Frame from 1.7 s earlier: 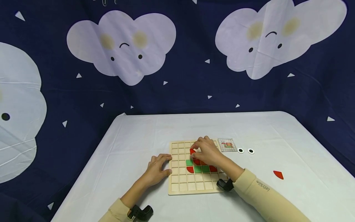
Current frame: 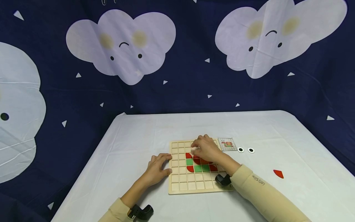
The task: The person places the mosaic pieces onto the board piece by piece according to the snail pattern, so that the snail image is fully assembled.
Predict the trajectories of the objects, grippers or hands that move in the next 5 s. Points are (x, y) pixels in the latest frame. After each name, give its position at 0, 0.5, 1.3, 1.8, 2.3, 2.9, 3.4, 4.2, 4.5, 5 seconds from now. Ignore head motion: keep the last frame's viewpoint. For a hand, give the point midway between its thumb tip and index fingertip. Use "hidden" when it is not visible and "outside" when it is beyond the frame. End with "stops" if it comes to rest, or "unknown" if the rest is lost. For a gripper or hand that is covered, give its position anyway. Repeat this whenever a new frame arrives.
red quarter-circle mosaic piece: (278, 174) (278, 174) (278, 174) (278, 174) (273, 171) (262, 166) (218, 155) (181, 153) (182, 155) (182, 156)
right hand: (192, 151) (231, 149) (282, 168) (281, 172) (274, 171) (263, 167) (221, 156) (182, 155) stops

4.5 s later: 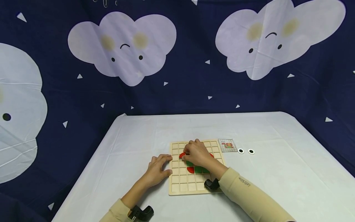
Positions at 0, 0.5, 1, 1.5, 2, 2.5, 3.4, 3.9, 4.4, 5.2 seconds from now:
round black-and-white eye piece: (251, 151) (251, 151) (251, 151) (251, 151) (251, 151) (251, 151) (249, 150) (227, 146) (198, 147) (187, 149)
right hand: (184, 156) (184, 158) (187, 152) (221, 143) (246, 147) (250, 151) (249, 151) (226, 147) (197, 149) (186, 149)

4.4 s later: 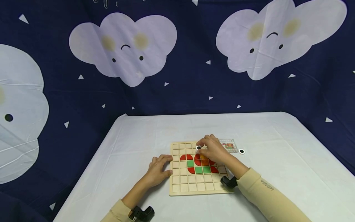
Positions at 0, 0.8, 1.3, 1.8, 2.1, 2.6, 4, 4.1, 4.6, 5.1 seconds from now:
round black-and-white eye piece: (199, 147) (188, 149) (189, 150) (189, 151) (189, 151) (189, 151) (189, 151) (189, 151) (189, 151) hidden
round black-and-white eye piece: (242, 151) (242, 151) (242, 151) (242, 151) hidden hidden (239, 149) (236, 147) (204, 145) (185, 148)
right hand: (198, 149) (186, 150) (188, 151) (191, 146) (209, 143) (236, 146) (241, 149) (237, 148) (205, 147) (185, 150)

